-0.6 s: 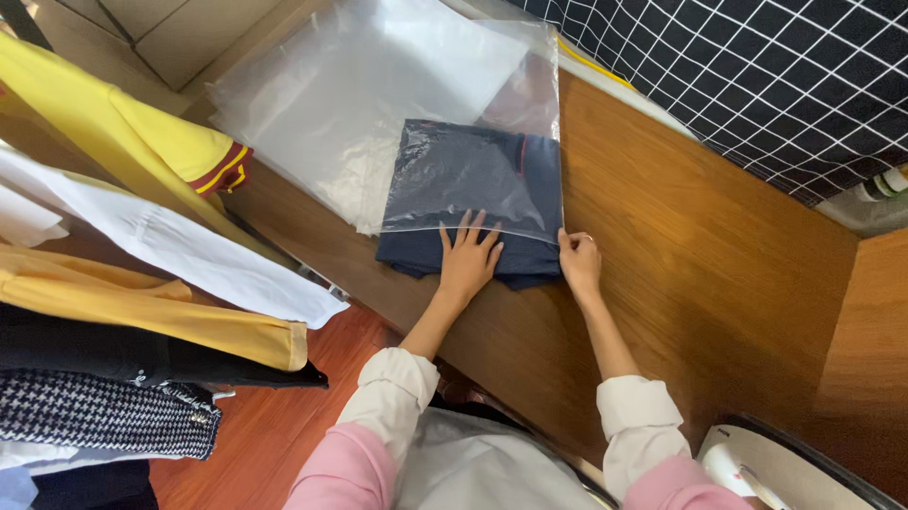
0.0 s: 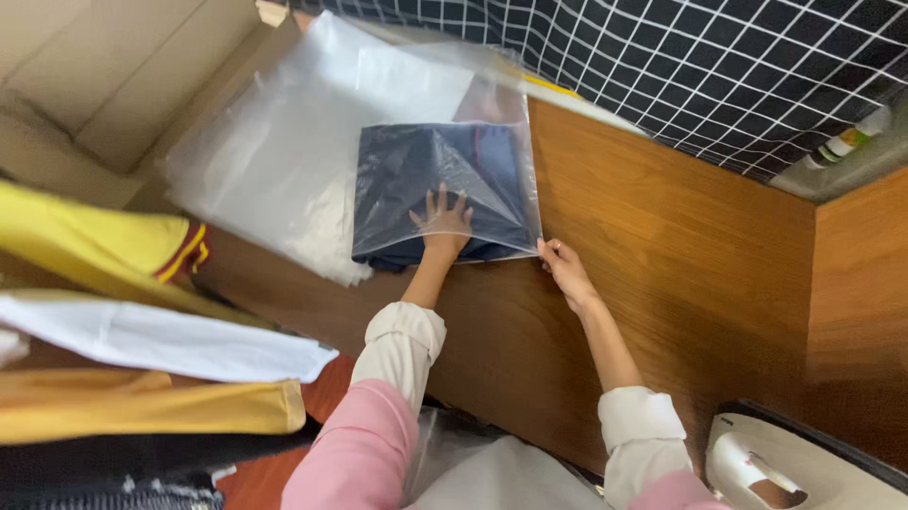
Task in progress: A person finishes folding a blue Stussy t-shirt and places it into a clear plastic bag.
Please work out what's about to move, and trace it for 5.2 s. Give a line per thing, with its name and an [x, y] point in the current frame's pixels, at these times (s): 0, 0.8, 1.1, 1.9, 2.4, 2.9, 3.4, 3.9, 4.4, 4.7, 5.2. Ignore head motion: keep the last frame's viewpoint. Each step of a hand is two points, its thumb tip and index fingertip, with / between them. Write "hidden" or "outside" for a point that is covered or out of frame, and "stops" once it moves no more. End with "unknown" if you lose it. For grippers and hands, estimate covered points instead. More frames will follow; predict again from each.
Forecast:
folded navy blue t-shirt: [441, 194] [443, 177] [448, 186] [512, 233] stops
clear plastic zip bag: [445, 156] [444, 144] [452, 154] [515, 288] [517, 306] [507, 326] [499, 311] [487, 310] [494, 293] [498, 292] [500, 300]
left hand: [469, 208]/[463, 195] [459, 245]/[467, 217] [451, 272]/[473, 230] [509, 311]/[535, 289] [532, 329]/[542, 306] [442, 431]/[456, 421] [389, 361]/[390, 376] [394, 363]/[389, 389] [373, 338]/[367, 359] [369, 341]/[354, 362] [398, 330]/[394, 325]
right hand: [540, 243]/[540, 256] [460, 257]/[462, 256] [481, 265]/[472, 274] [542, 403]/[537, 414] [526, 422]/[520, 420] [465, 397]/[461, 383] [405, 405]/[411, 393] [395, 374]/[388, 392] [520, 403]/[504, 402] [592, 448]/[582, 461] [576, 428]/[582, 430]

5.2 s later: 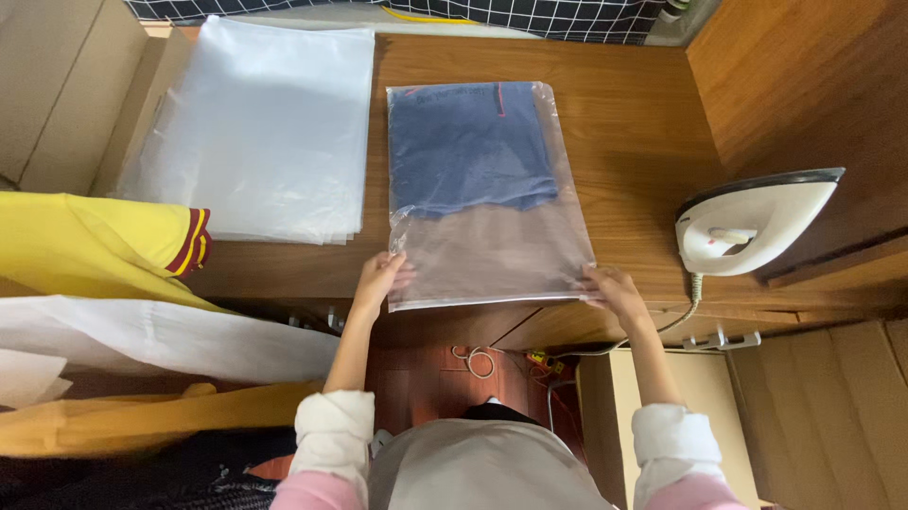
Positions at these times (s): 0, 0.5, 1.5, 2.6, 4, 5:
folded navy blue t-shirt: [470, 147] [469, 149] [472, 113] [471, 167] [468, 159] [470, 170]
clear plastic zip bag: [482, 191] [483, 196] [481, 139] [477, 165] [471, 150] [471, 156]
left hand: [406, 250]/[398, 254] [395, 237]/[397, 240] [389, 118]/[388, 123] [400, 160]/[398, 178] [455, 154]/[440, 135] [455, 110]/[440, 89]
right hand: [581, 266]/[585, 273] [576, 236]/[574, 235] [589, 134]/[590, 137] [563, 172]/[565, 186] [491, 159]/[506, 137] [488, 109]/[503, 84]

